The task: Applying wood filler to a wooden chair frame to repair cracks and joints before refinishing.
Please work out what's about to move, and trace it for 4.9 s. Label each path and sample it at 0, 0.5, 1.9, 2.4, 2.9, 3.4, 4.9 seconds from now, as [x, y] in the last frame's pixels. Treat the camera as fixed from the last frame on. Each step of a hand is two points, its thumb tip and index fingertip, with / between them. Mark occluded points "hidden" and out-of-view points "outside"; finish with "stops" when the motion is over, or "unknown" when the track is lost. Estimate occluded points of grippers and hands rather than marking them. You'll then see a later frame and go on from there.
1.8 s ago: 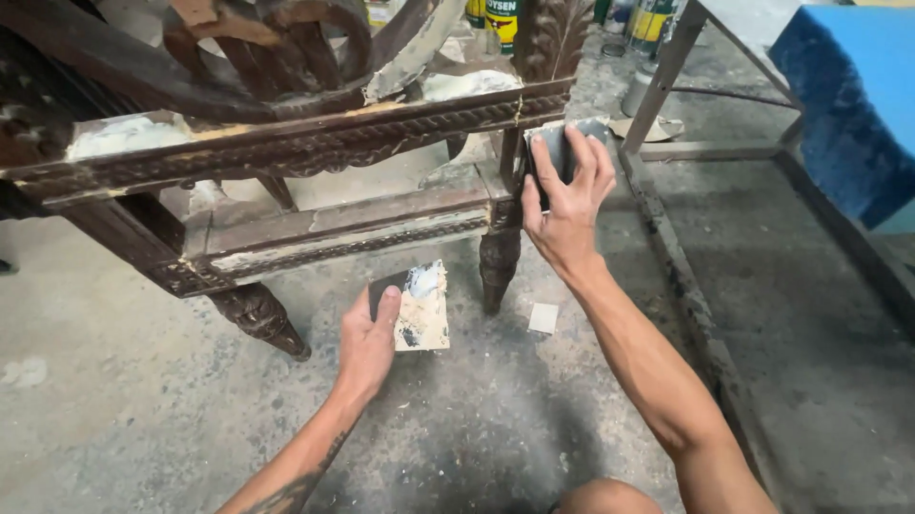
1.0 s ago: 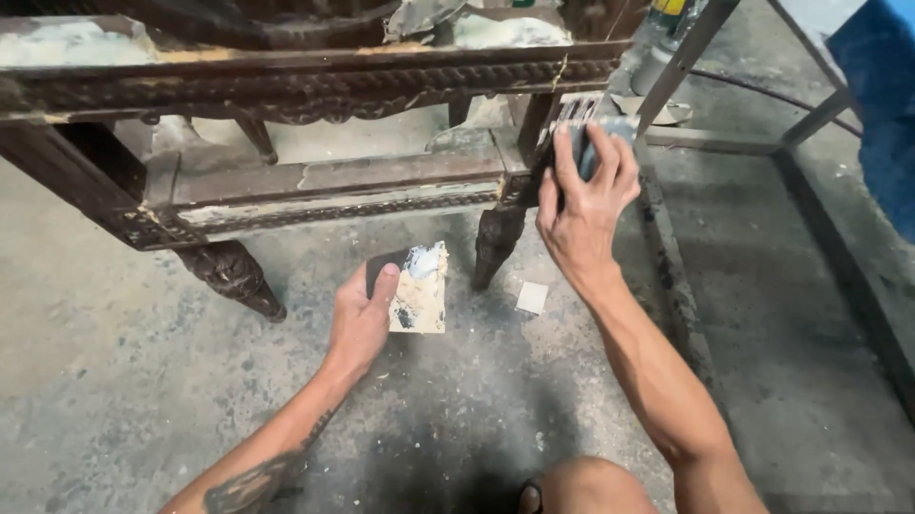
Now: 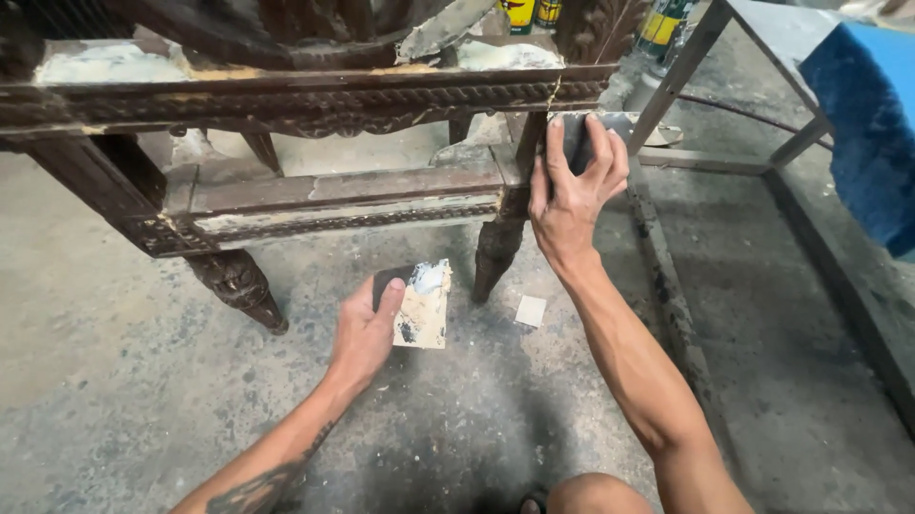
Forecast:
wide metal scraper with a blob of filler: [417, 306] [426, 312] [416, 311] [424, 315] stops
dark metal scraper with filler-coated edge: [586, 141] [591, 146] [571, 209] [573, 192] [570, 196] [577, 217] [563, 212]
right hand: [541, 154]/[551, 124] [548, 163]/[555, 127] [543, 222]/[543, 193] [536, 204]/[543, 178] [538, 213]/[538, 183] [550, 231]/[553, 204] [538, 228]/[540, 199]

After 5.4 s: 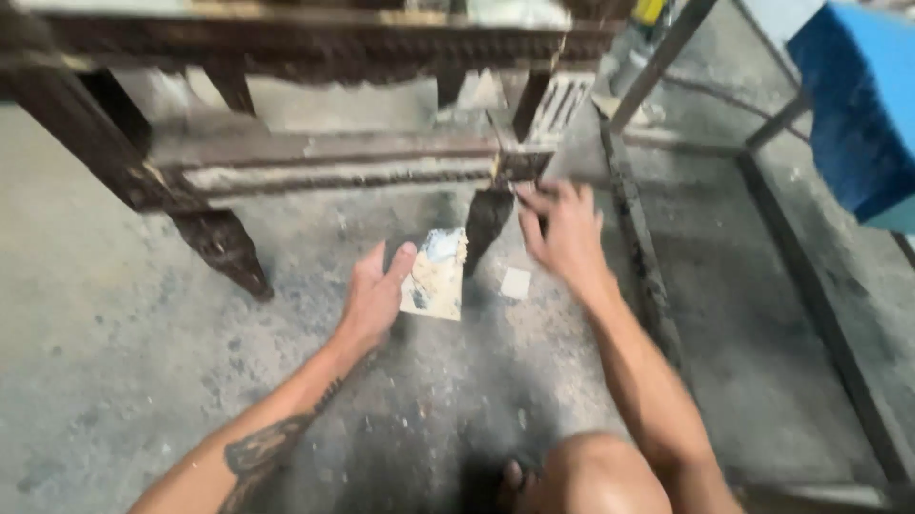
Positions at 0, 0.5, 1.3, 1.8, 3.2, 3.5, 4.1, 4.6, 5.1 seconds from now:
wide metal scraper with a blob of filler: [435, 274] [457, 276] [492, 316] [472, 303] [461, 293] [446, 269] [448, 276] stops
dark metal scraper with filler-coated edge: [543, 208] [519, 288] [501, 263] [483, 252] [466, 240] [452, 222] [446, 229] [450, 230] [455, 231]
left hand: [405, 250]/[413, 247] [432, 253]/[432, 240] [473, 297]/[468, 292] [452, 283]/[456, 281] [433, 274]/[439, 272] [431, 248]/[439, 260] [428, 260]/[435, 259] [431, 256]/[437, 251] [433, 258]/[441, 258]
right hand: [525, 216]/[519, 198] [510, 316]/[501, 286] [527, 273]/[501, 278] [551, 153]/[580, 101] [540, 166]/[564, 125] [517, 297]/[490, 273] [533, 283]/[515, 266] [565, 152]/[559, 103] [554, 151]/[554, 97]

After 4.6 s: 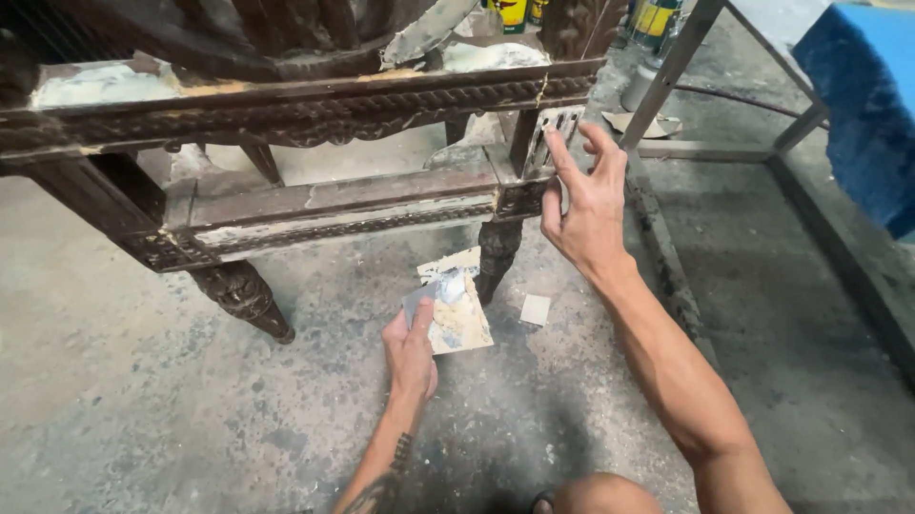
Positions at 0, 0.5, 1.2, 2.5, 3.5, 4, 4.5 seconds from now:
right hand: [560, 179]/[547, 131] [549, 179]/[541, 126] [540, 210]/[531, 174] [548, 210]/[542, 172] [550, 185]/[548, 139] [539, 189]/[532, 143] [528, 203]/[526, 165]

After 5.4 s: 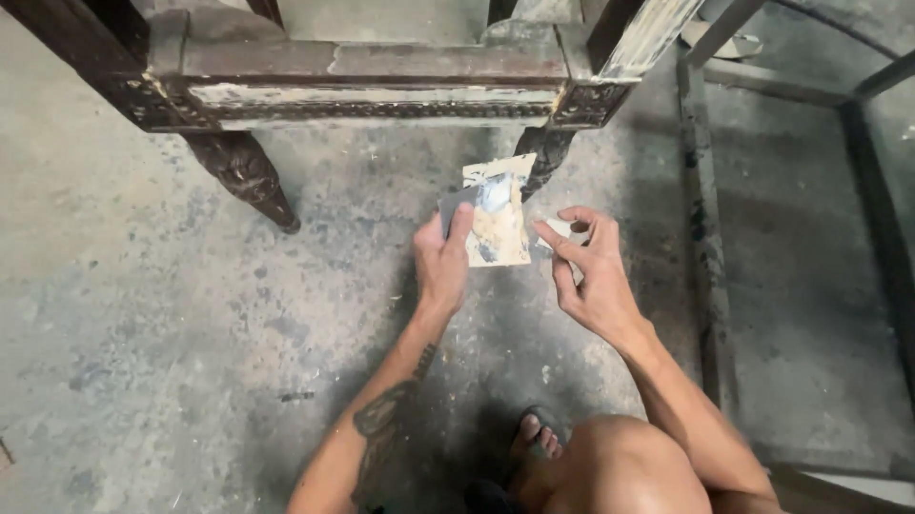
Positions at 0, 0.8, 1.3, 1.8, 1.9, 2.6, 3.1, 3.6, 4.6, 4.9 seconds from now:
wide metal scraper with a blob of filler: [490, 224] [502, 239] [510, 239] [511, 236] [510, 239] [515, 243] [518, 245] [525, 240] [517, 222] [523, 208]
dark metal scraper with filler-coated edge: [500, 170] [518, 185] [523, 185] [522, 183] [523, 183] [531, 190] [534, 194] [540, 187] [537, 166] [546, 144]
left hand: [472, 206]/[474, 238] [481, 213]/[493, 225] [491, 218]/[501, 239] [490, 215]/[502, 237] [489, 215]/[500, 235] [498, 221]/[510, 234] [506, 216]/[514, 238] [503, 216]/[509, 239] [489, 195]/[481, 227] [491, 175]/[489, 214]
right hand: [561, 256]/[535, 223] [542, 268]/[514, 243] [690, 93]/[712, 23] [675, 93]/[693, 17] [671, 103]/[678, 32] [657, 96]/[681, 13] [647, 87]/outside [657, 103]/[691, 24] [707, 74]/[706, 76] [679, 76]/[686, 104]

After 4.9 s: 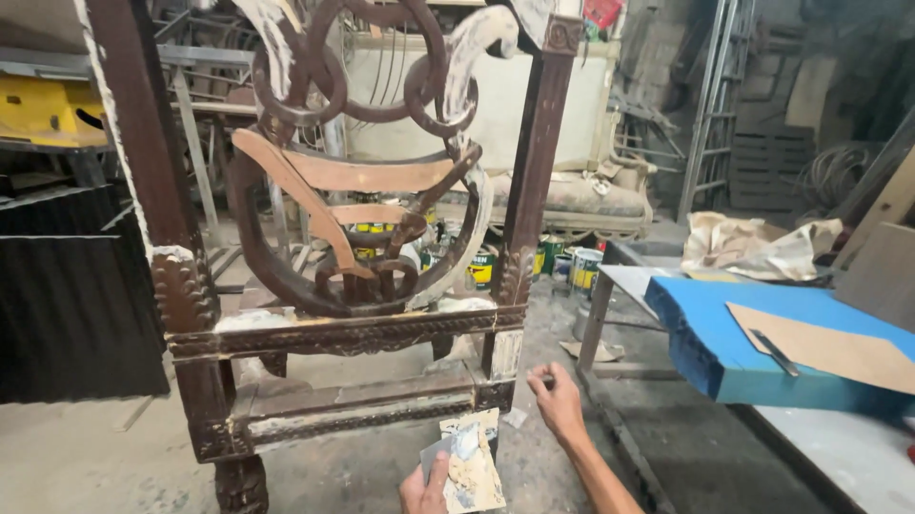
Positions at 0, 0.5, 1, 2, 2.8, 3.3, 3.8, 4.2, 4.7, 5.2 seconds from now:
wide metal scraper with a blob of filler: [466, 471] [487, 418] [401, 455] [373, 499] outside outside outside outside outside outside
dark metal scraper with filler-coated edge: [470, 423] [509, 378] [456, 414] [436, 489] outside outside outside outside outside outside
left hand: [440, 449]/[444, 482] [461, 398]/[466, 406] [383, 427]/[371, 456] [337, 472]/[326, 483] outside outside outside [364, 513]/outside outside outside
right hand: [532, 373]/[542, 386] [542, 380]/[542, 376] [474, 423]/[470, 428] [443, 495]/[443, 482] outside outside outside outside outside outside

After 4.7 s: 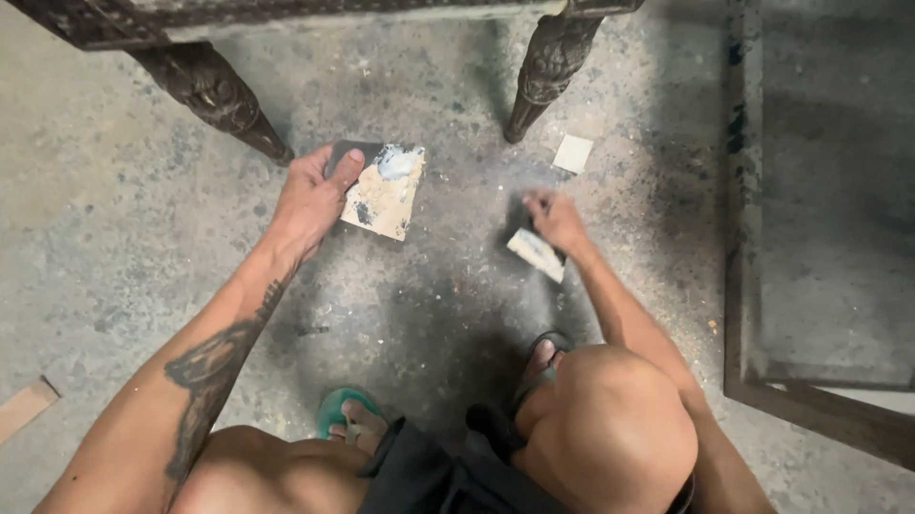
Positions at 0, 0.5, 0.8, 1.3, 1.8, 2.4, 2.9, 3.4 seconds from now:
wide metal scraper with a blob of filler: [380, 187] [371, 193] [369, 198] [353, 212] [330, 212] [357, 231] [402, 247] [439, 266]
dark metal scraper with filler-coated edge: [539, 250] [517, 282] [527, 252] [522, 181] [528, 182] [545, 216] [547, 282] [575, 305]
left hand: [370, 145]/[377, 165] [361, 156]/[368, 177] [355, 166]/[366, 174] [337, 181]/[346, 207] [310, 189]/[317, 209] [334, 207]/[345, 214] [387, 222]/[394, 224] [428, 243]/[429, 247]
right hand: [525, 199]/[526, 201] [507, 233]/[510, 239] [517, 198]/[523, 215] [505, 127]/[523, 117] [523, 121]/[532, 115] [550, 151]/[544, 154] [540, 209]/[541, 231] [564, 238]/[565, 258]

